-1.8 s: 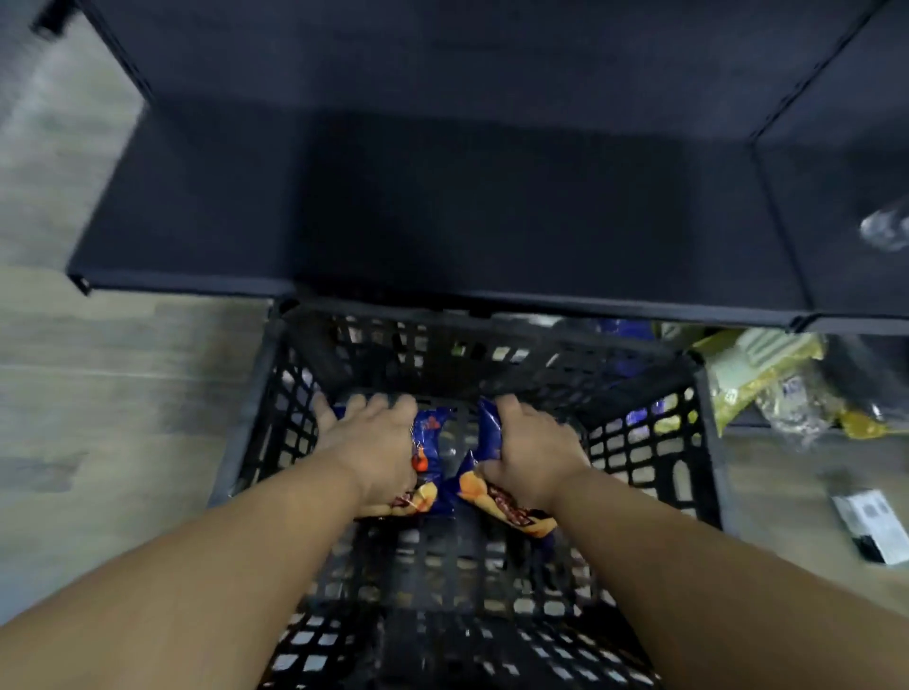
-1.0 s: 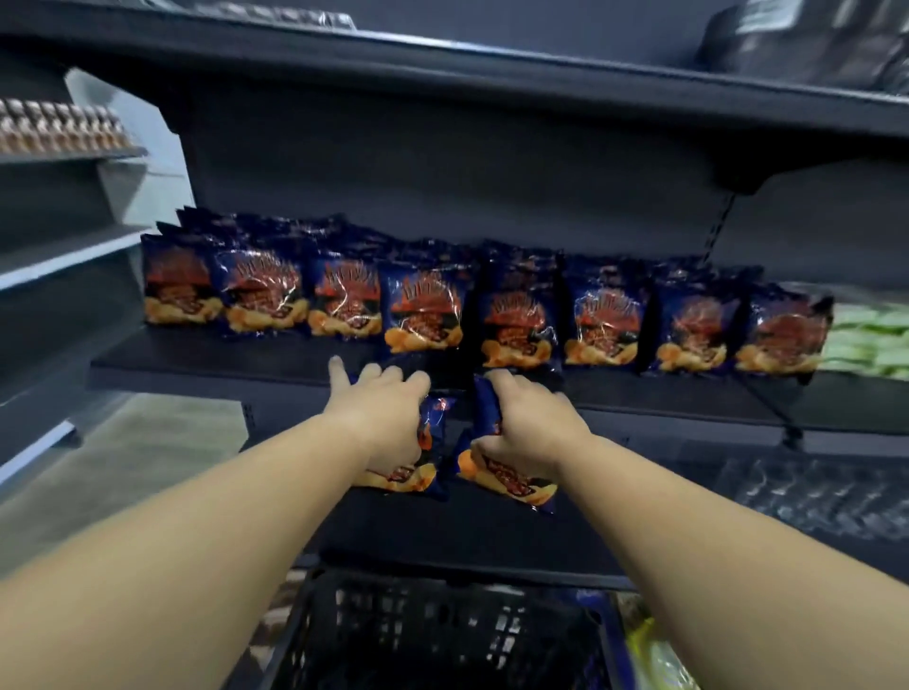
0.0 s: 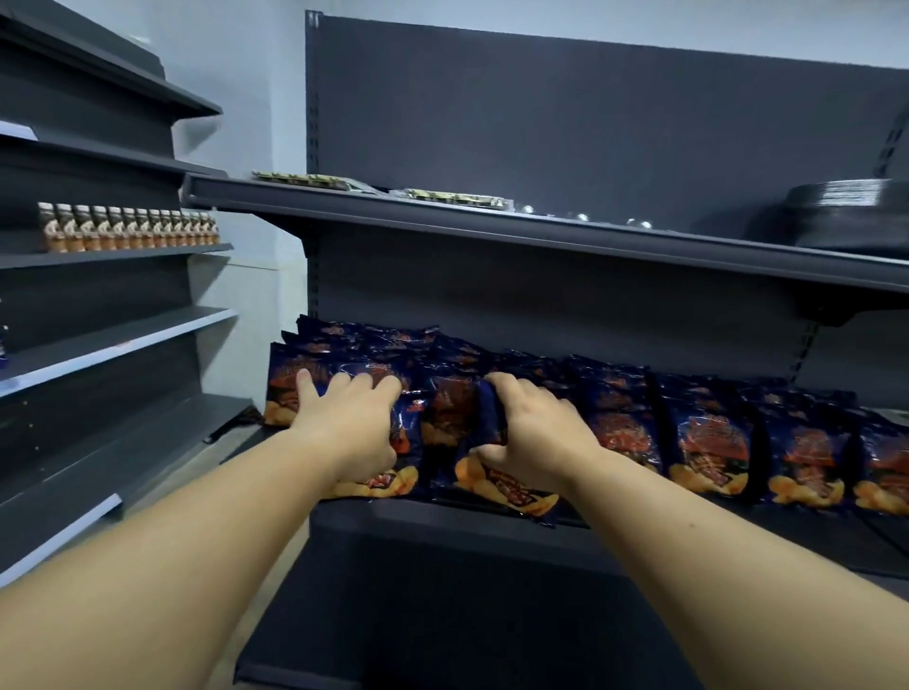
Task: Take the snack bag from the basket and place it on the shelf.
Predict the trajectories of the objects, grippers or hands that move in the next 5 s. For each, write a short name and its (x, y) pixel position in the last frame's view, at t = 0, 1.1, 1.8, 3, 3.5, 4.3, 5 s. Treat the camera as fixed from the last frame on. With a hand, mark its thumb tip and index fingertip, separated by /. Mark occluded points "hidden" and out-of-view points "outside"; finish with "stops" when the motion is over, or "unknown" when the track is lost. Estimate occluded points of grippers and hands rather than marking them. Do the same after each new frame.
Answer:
blue chip bag: (386, 450) (307, 401) (301, 401) (300, 402) (296, 399) (279, 392) (262, 401)
blue chip bag: (501, 458) (364, 404) (363, 408) (363, 413) (359, 412) (351, 406) (364, 412)
left hand: (390, 439)/(396, 377) (306, 402)/(324, 358) (320, 411)/(324, 347) (320, 405)/(318, 344) (315, 401)/(313, 341) (315, 393)/(317, 333) (339, 418)/(335, 368)
right hand: (466, 441)/(484, 362) (347, 397)/(371, 342) (347, 409)/(371, 349) (351, 407)/(370, 367) (346, 405)/(370, 361) (335, 388)/(370, 350) (374, 414)/(409, 372)

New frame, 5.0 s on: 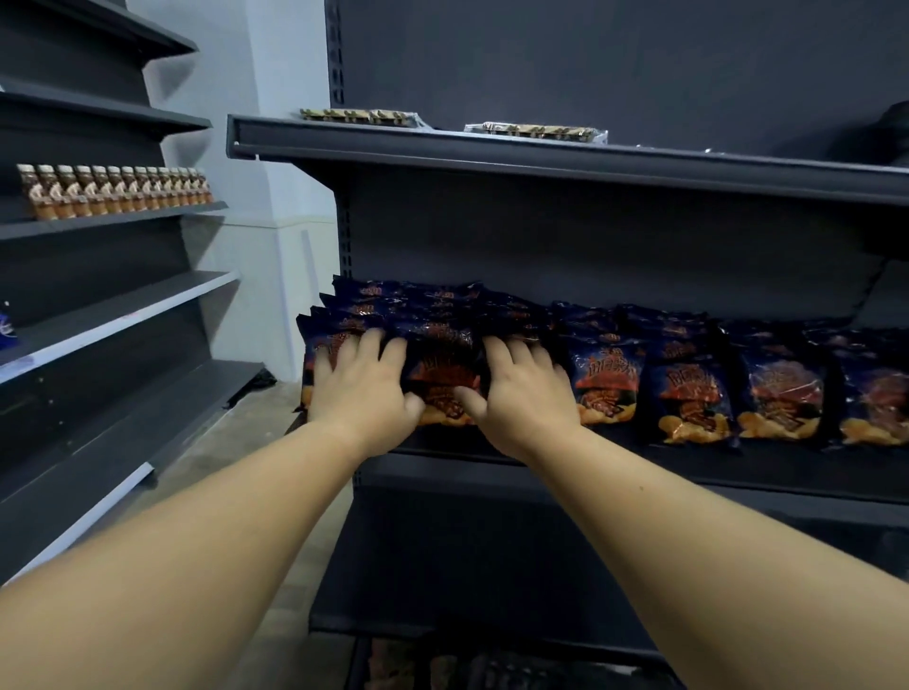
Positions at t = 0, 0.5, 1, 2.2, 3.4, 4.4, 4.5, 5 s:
blue chip bag: (334, 373) (330, 369) (338, 371) (343, 363) (355, 365) stops
blue chip bag: (443, 378) (423, 374) (428, 376) (438, 373) (441, 381) stops
blue chip bag: (605, 381) (605, 381) (605, 381) (605, 381) (605, 381) (622, 410) (621, 407) (602, 394)
left hand: (417, 386)/(403, 333) (382, 382)/(372, 321) (392, 382)/(377, 336) (393, 372)/(391, 338) (572, 407)/(543, 355) (569, 391)/(539, 342) (570, 392)/(539, 346) (558, 416)/(535, 379)
right hand: (457, 380)/(485, 334) (403, 377)/(427, 323) (402, 375)/(422, 327) (405, 374)/(424, 324) (619, 409)/(627, 360) (629, 405)/(608, 363) (624, 399)/(606, 353) (611, 365)/(608, 327)

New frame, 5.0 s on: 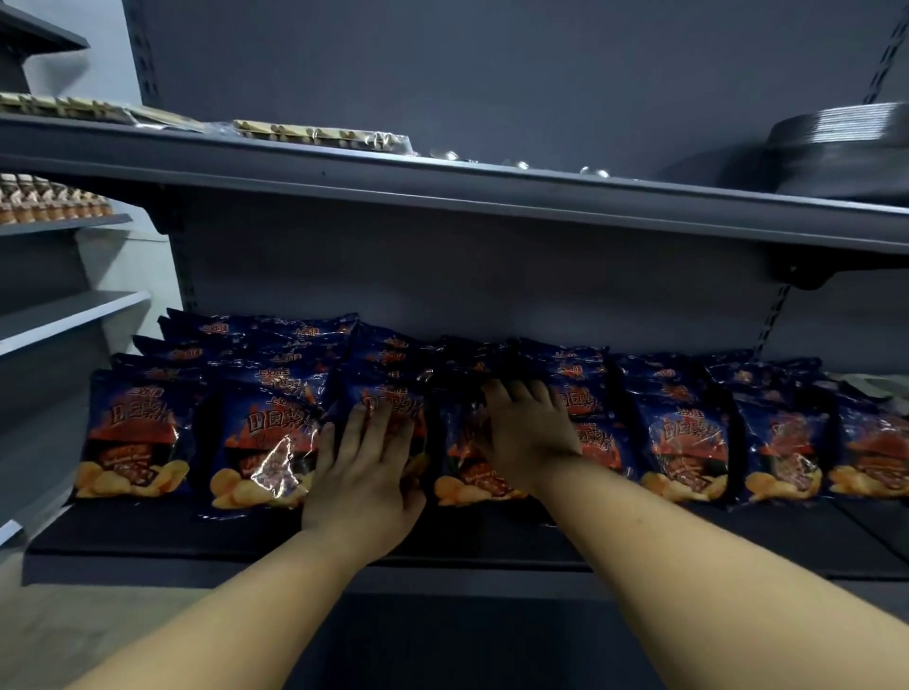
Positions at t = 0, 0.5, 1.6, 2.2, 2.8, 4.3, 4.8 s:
blue chip bag: (477, 455) (482, 455) (478, 441) (489, 446) (489, 446) (483, 445) (491, 435)
left hand: (414, 492)/(397, 439) (433, 474)/(421, 401) (419, 459)/(413, 418) (480, 487)/(466, 407) (663, 514)/(639, 427) (621, 496)/(529, 411) (610, 501)/(549, 411)
right hand: (481, 422)/(482, 374) (449, 484)/(470, 426) (442, 455)/(456, 394) (518, 483)/(523, 408) (728, 500)/(731, 433) (681, 484)/(684, 421) (679, 483)/(683, 422)

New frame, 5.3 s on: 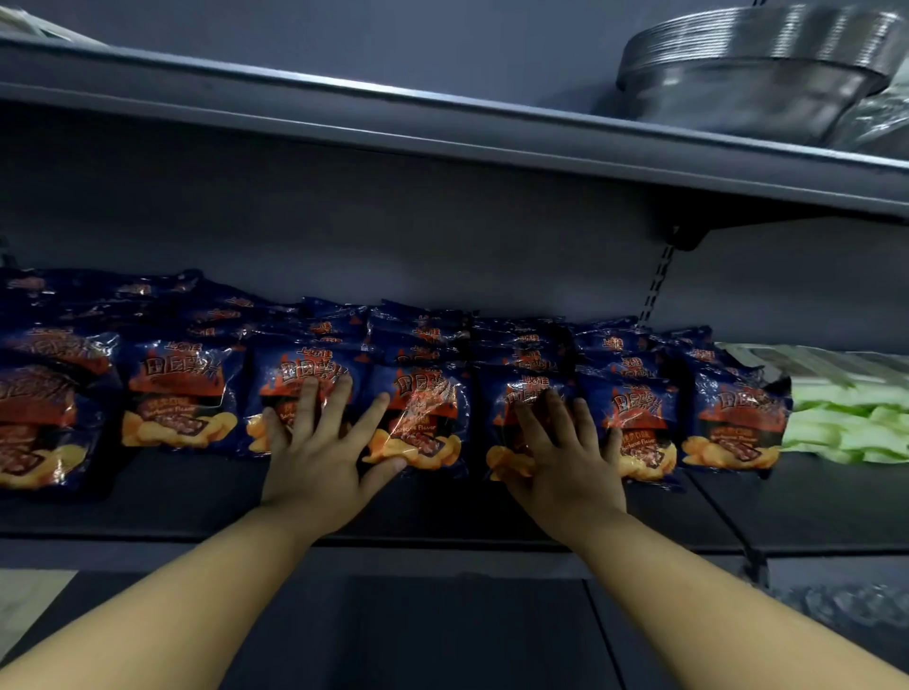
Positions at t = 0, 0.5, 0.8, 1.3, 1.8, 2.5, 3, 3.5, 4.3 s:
left hand: (402, 452)/(383, 397) (403, 459)/(375, 408) (403, 459)/(371, 409) (457, 455)/(421, 392) (636, 472)/(593, 410) (653, 449)/(613, 390) (663, 452)/(621, 390) (661, 445)/(617, 391) (686, 441)/(626, 388)
right hand: (498, 463)/(520, 394) (499, 458)/(522, 389) (499, 452)/(524, 387) (530, 457)/(556, 386) (698, 447)/(718, 382) (697, 429)/(706, 372) (702, 435)/(714, 373) (693, 431)/(700, 373) (707, 433)/(711, 373)

